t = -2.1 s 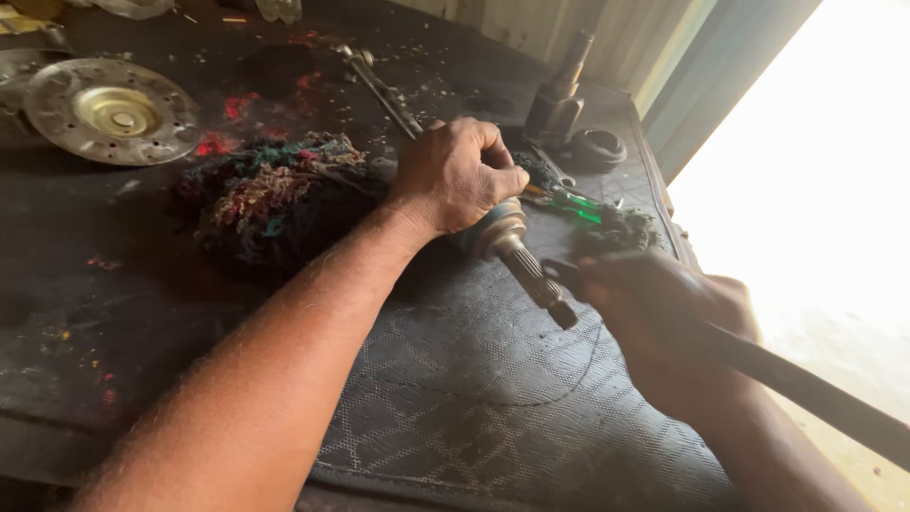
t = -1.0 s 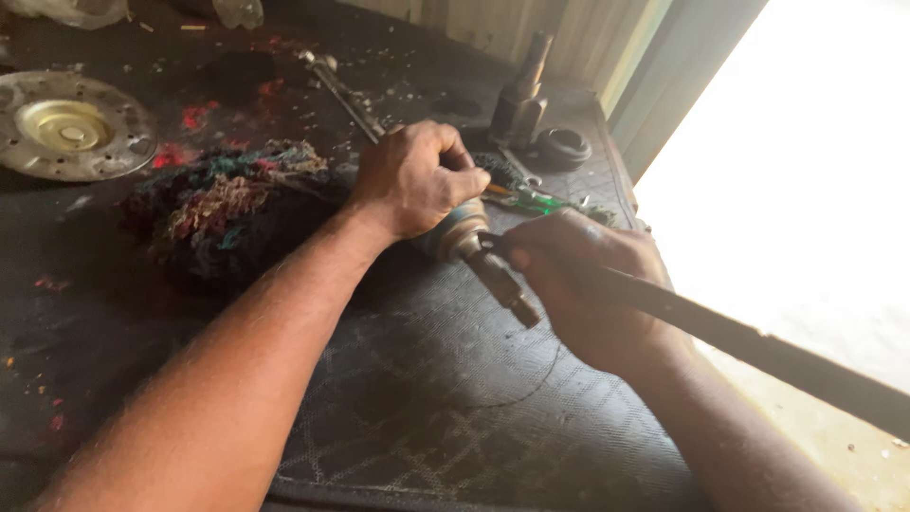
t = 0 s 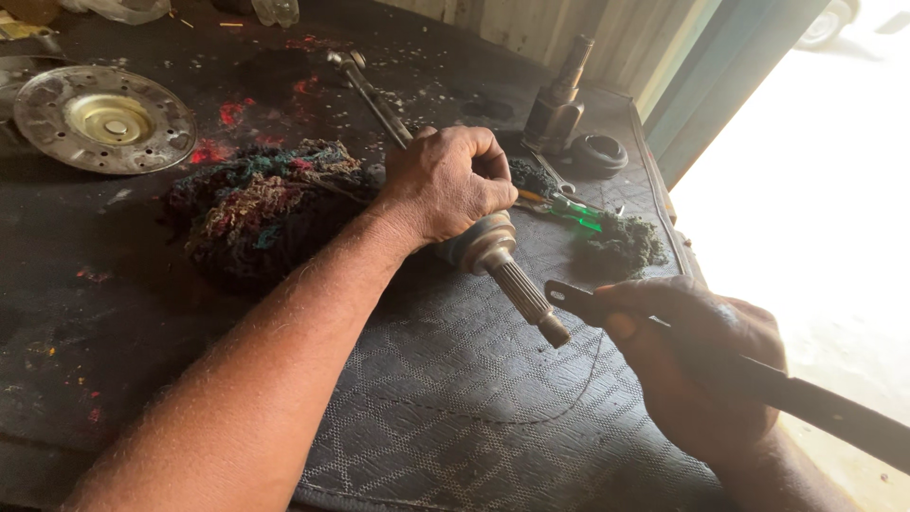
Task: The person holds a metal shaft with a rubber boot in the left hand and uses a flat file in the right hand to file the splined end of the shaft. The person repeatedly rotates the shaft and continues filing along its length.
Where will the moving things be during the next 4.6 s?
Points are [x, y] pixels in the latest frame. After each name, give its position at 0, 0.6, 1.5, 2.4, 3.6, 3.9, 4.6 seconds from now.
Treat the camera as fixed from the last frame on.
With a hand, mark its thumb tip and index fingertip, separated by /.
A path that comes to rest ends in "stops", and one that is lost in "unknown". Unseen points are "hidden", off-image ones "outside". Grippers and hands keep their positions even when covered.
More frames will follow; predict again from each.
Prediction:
metal axle shaft with rubber boot: [476, 236] [473, 235] [473, 235] [463, 233] [466, 234] [466, 231] [457, 218]
long flat metal file blade: [761, 381] [735, 365] [743, 333] [732, 338] [701, 340] [717, 370] [734, 355]
left hand: [511, 195]/[497, 187] [510, 192]/[498, 184] [508, 191]/[494, 184] [517, 180]/[483, 187] [495, 176]/[488, 162] [474, 167]/[477, 151] [448, 156]/[452, 143]
right hand: [606, 307]/[608, 292] [555, 275]/[552, 260] [562, 268]/[563, 257] [658, 304]/[642, 297] [555, 282]/[553, 265] [569, 293]/[562, 280] [567, 287]/[561, 270]

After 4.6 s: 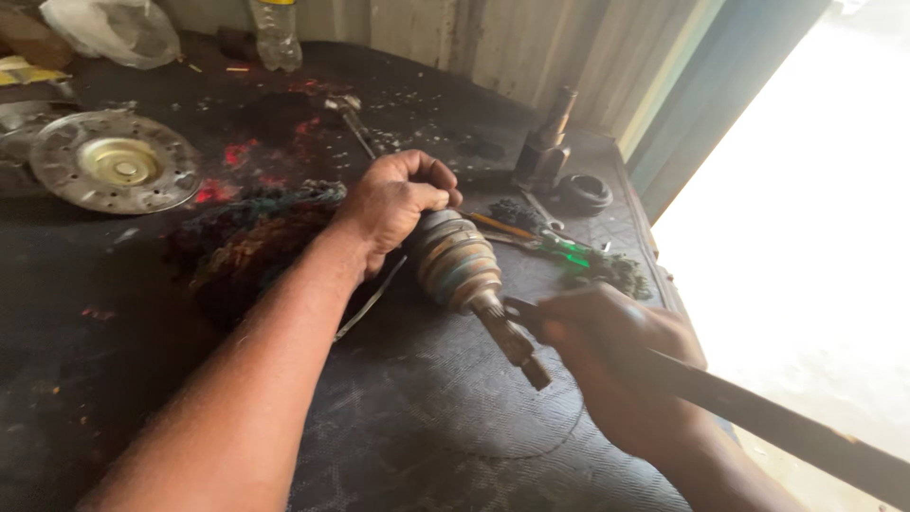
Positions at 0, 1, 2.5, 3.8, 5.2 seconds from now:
metal axle shaft with rubber boot: [452, 256] [452, 254] [444, 264] [446, 286] [441, 266]
long flat metal file blade: [711, 394] [653, 406] [598, 420] [340, 148] [581, 103]
left hand: [445, 198]/[449, 186] [412, 176]/[407, 164] [294, 78]/[399, 116] [346, 105]/[385, 134] [349, 113]/[391, 160]
right hand: [555, 325]/[550, 309] [541, 337]/[536, 314] [515, 383]/[521, 363] [413, 250]/[451, 231] [592, 179]/[600, 198]

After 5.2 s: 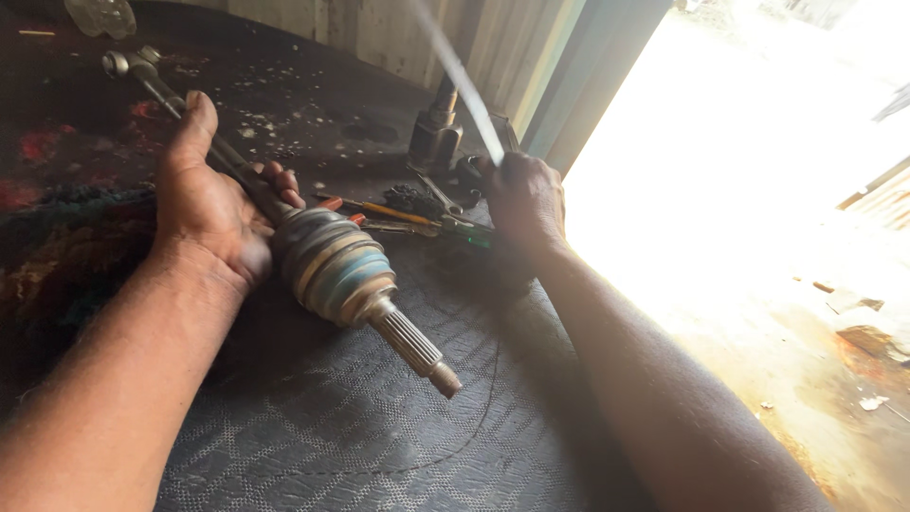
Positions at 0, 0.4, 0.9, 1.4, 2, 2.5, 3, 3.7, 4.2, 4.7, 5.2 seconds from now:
metal axle shaft with rubber boot: [330, 263] [344, 264] [343, 264] [344, 261] [347, 261] [352, 259] [349, 261] [345, 257] [342, 254] [353, 261] [348, 270]
long flat metal file blade: [462, 82] [663, 81] [628, 403] [588, 410] [555, 400] [554, 397] [563, 401] [586, 373] [587, 374] [581, 369] [662, 315]
left hand: [187, 90]/[256, 147] [205, 69]/[255, 131] [228, 85]/[257, 131] [237, 82]/[265, 111] [241, 85]/[271, 120] [244, 92]/[270, 115] [238, 87]/[262, 108] [238, 80]/[266, 105] [255, 108]/[264, 118] [362, 163]/[316, 116] [391, 204]/[367, 225]
right hand: [480, 160]/[490, 179] [519, 144]/[528, 112] [485, 382]/[472, 344] [469, 385]/[463, 355] [434, 351]/[426, 324] [434, 348]/[423, 322] [444, 358]/[433, 331] [433, 335]/[428, 310] [439, 332]/[427, 315] [436, 324]/[430, 297] [531, 312]/[510, 303]

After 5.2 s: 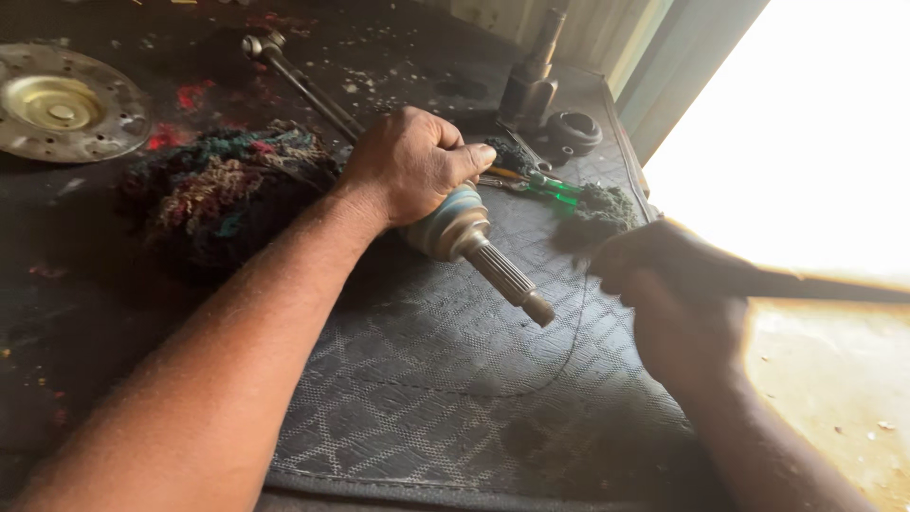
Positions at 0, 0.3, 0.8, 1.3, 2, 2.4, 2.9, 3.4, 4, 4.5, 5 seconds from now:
metal axle shaft with rubber boot: [444, 220] [446, 219] [447, 221] [452, 223] [452, 222] [466, 212] [463, 208] [449, 226] [458, 210] [458, 208] [449, 226]
long flat metal file blade: [789, 284] [774, 228] [527, 169] [381, 117] [511, 99] [343, 203] [346, 203] [397, 183] [314, 224] [329, 206] [420, 203]
small dark green wad of cotton rag: [600, 213] [600, 213] [591, 217] [484, 247] [539, 263] [529, 276] [516, 293] [503, 309] hidden hidden [521, 326]
right hand: [629, 272]/[607, 262] [662, 227]/[632, 235] [594, 232]/[616, 247] [492, 246]/[502, 252] [531, 280]/[532, 272] [488, 264]/[496, 254] [473, 264]/[503, 257] [510, 306]/[564, 315] [445, 259]/[484, 268] [481, 265]/[507, 281] [542, 321]/[572, 342]

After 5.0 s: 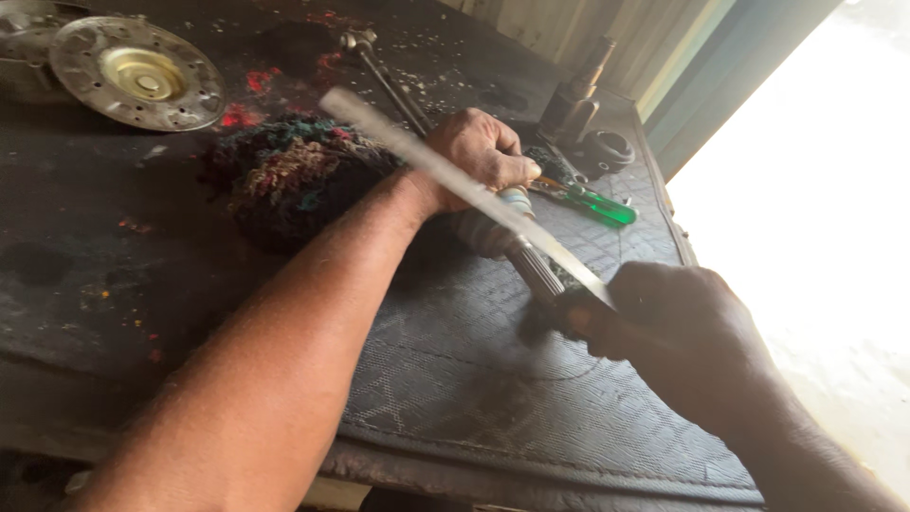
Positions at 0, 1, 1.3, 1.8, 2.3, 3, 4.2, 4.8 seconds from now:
long flat metal file blade: [476, 196] [756, 239] [743, 311] [736, 324] [723, 274] [740, 320] [750, 325] [748, 318]
small dark green wad of cotton rag: [566, 313] [613, 217] stops
right hand: [581, 314]/[605, 336] [644, 238]/[630, 219] [634, 284]/[642, 269] [621, 292]/[632, 278] [583, 253]/[581, 242] [604, 284]/[579, 270] [600, 280]/[589, 273] [604, 273]/[594, 266]

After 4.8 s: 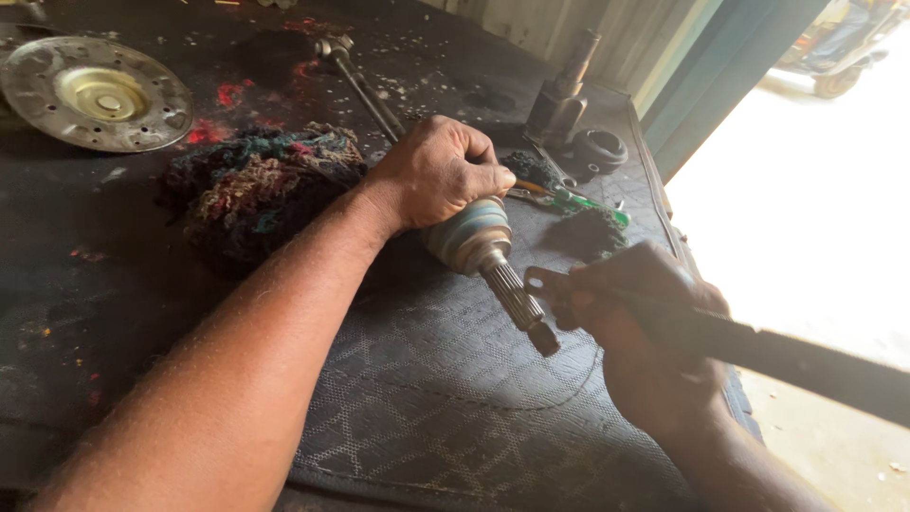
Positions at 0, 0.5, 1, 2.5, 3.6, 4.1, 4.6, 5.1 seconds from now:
long flat metal file blade: [739, 344] [748, 354] [741, 344] [724, 346] [722, 369] [725, 368] [719, 369] [726, 337]
right hand: [583, 294]/[572, 286] [573, 291]/[563, 283] [568, 290]/[567, 276] [559, 290]/[545, 278] [558, 302]/[564, 296] [561, 291]/[562, 285] [567, 296]/[566, 279] [558, 270]/[553, 259]

